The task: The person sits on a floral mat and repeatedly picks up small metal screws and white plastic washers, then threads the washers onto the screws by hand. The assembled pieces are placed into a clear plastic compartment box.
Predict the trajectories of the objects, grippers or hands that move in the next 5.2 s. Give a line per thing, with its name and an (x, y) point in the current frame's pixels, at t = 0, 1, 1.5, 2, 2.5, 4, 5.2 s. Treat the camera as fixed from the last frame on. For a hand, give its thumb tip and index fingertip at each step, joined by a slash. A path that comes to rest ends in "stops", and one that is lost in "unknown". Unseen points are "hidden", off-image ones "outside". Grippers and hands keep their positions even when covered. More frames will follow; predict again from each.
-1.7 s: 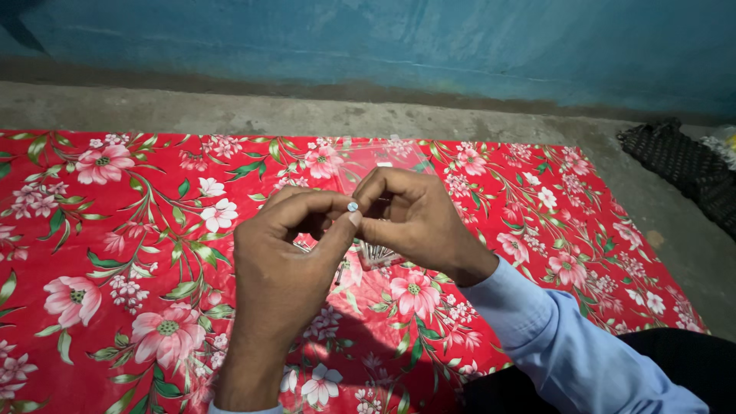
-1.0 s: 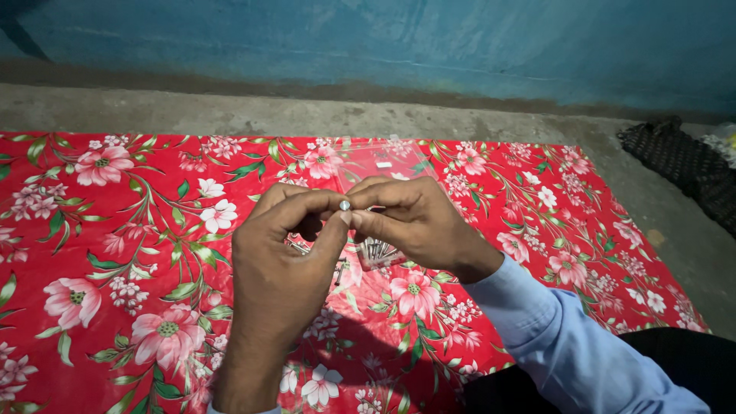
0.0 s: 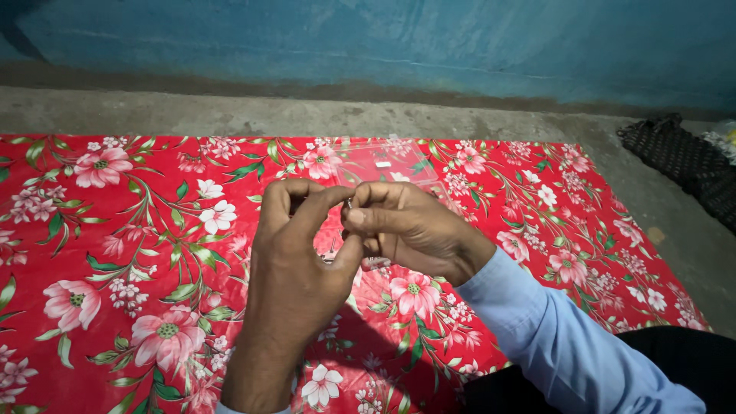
left hand: (356, 232)/(346, 188) (353, 231)/(341, 188) (351, 229)/(341, 194) (345, 222)/(338, 192) (336, 215)/(327, 180) (350, 226)/(347, 184) (347, 221)/(337, 191)

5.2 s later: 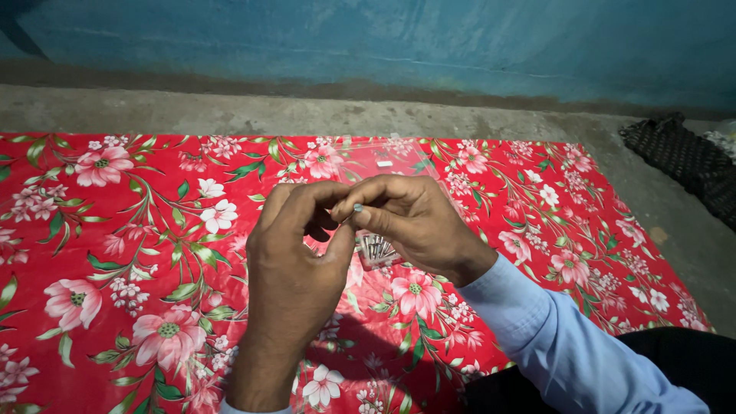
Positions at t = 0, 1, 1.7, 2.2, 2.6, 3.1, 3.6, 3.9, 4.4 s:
small silver metal screw: (355, 210) (355, 204) (352, 204) (387, 173) (439, 193) hidden hidden hidden hidden
left hand: (351, 220)/(341, 189) (356, 233)/(347, 184) (356, 228)/(344, 187) (341, 231)/(335, 210) (337, 230)/(334, 227) (327, 227)/(323, 227) (280, 218)/(267, 228) (268, 215)/(271, 215) (268, 210)/(269, 208)
right hand: (362, 214)/(345, 207) (366, 208)/(342, 169) (361, 205)/(347, 174) (394, 172)/(382, 156) (444, 197)/(439, 193) (466, 195)/(460, 192) (398, 212)/(395, 208) (362, 267)/(347, 256) (336, 289)/(305, 276)

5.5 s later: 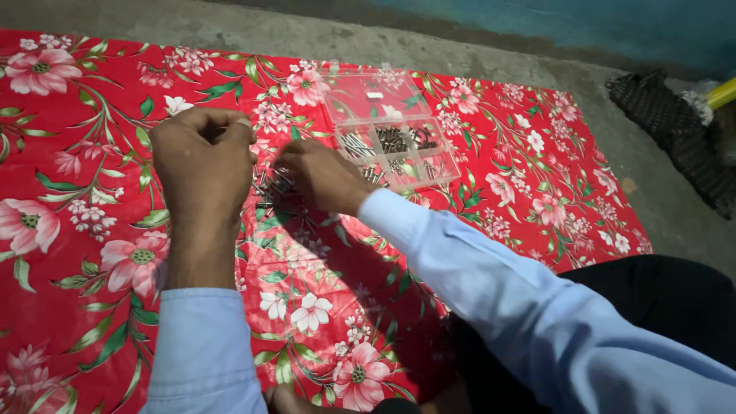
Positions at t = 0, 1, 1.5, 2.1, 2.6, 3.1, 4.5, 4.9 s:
small silver metal screw: hidden hidden hidden hidden (291, 150) (318, 142) (318, 122) (314, 129)
left hand: (244, 124)/(244, 120) (246, 126)/(247, 123) (247, 127)/(248, 125) (258, 140)/(254, 137) (288, 142)/(288, 128) (329, 170)/(317, 113) (310, 137)/(303, 111) (315, 143)/(298, 131)
right hand: (291, 180)/(275, 165) (286, 174)/(277, 173) (289, 180)/(284, 174) (272, 196)/(265, 176) (299, 162)/(284, 150) (325, 138)/(313, 123) (326, 134)/(314, 119) (322, 142)/(315, 128)

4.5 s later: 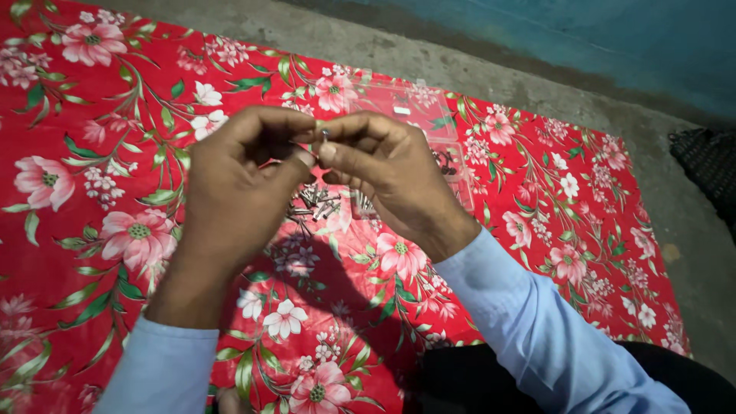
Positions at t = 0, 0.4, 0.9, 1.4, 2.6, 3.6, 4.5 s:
small silver metal screw: (325, 136) (320, 142) (329, 141) (335, 139) (337, 141) (344, 135) (355, 142)
left hand: (311, 150)/(309, 122) (318, 157)/(303, 141) (326, 155)/(313, 136) (338, 147)/(330, 126) (333, 148)/(329, 148) (339, 162)/(345, 112) (358, 168)/(347, 112)
right hand: (331, 149)/(323, 131) (327, 157)/(323, 141) (334, 157)/(327, 138) (340, 150)/(331, 132) (348, 150)/(342, 131) (353, 148)/(340, 141) (367, 128)/(343, 133)

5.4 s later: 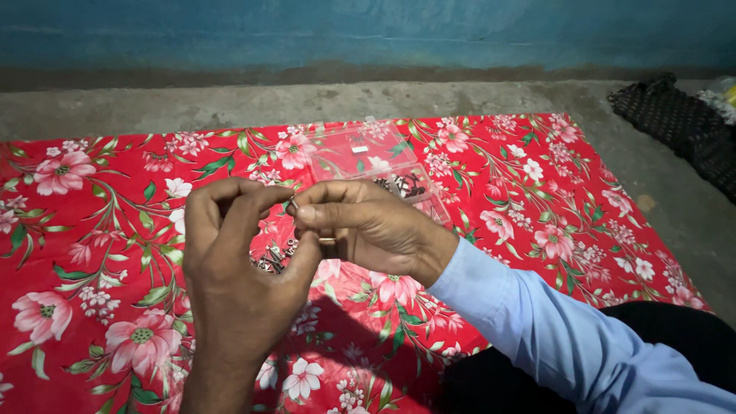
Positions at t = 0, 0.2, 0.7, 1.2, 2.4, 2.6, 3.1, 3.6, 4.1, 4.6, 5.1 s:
left hand: (307, 231)/(287, 189) (305, 230)/(283, 191) (305, 232)/(284, 195) (309, 235)/(285, 196) (305, 233)/(280, 193) (303, 232)/(280, 192) (296, 229)/(278, 190) (296, 223)/(275, 189) (276, 209)/(274, 194) (282, 222)/(272, 197) (283, 227)/(293, 210)
right hand: (310, 208)/(298, 206) (312, 205)/(292, 210) (311, 207)/(291, 210) (308, 213)/(302, 207) (313, 204)/(300, 206) (309, 210)/(299, 208) (304, 204)/(297, 203) (306, 202)/(295, 201) (300, 216)/(294, 201) (306, 228)/(302, 213) (308, 226)/(308, 208)

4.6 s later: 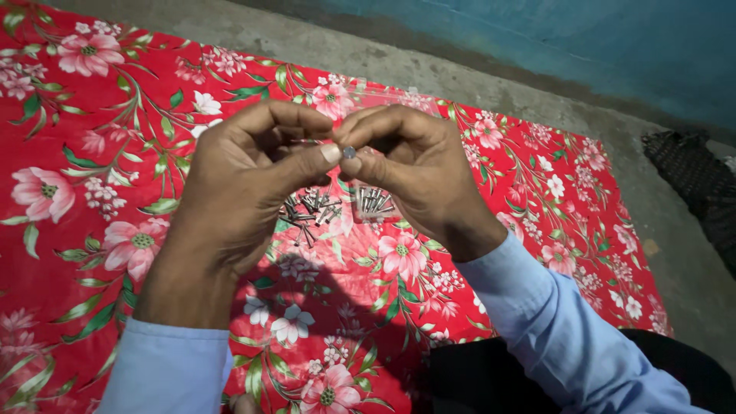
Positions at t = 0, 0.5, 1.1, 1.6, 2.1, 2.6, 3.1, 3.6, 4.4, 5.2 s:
small silver metal screw: (348, 153) (352, 146) (344, 148) (340, 154) (348, 159) (357, 164) (356, 163) (356, 156) (357, 152) (371, 162)
left hand: (330, 152)/(324, 124) (330, 157)/(342, 144) (327, 154)/(337, 141) (328, 156)/(340, 145) (331, 157)/(340, 145) (338, 164)/(347, 152) (336, 163)/(345, 150) (329, 159)/(343, 148) (338, 166)/(336, 132) (379, 190)/(368, 130)
right hand: (354, 165)/(353, 148) (357, 162)/(361, 143) (364, 158)/(351, 139) (361, 150)/(344, 145) (364, 168)/(351, 151) (391, 158)/(365, 153) (382, 164)/(359, 155) (357, 171)/(338, 144) (372, 146)/(356, 154) (375, 151)/(355, 155)

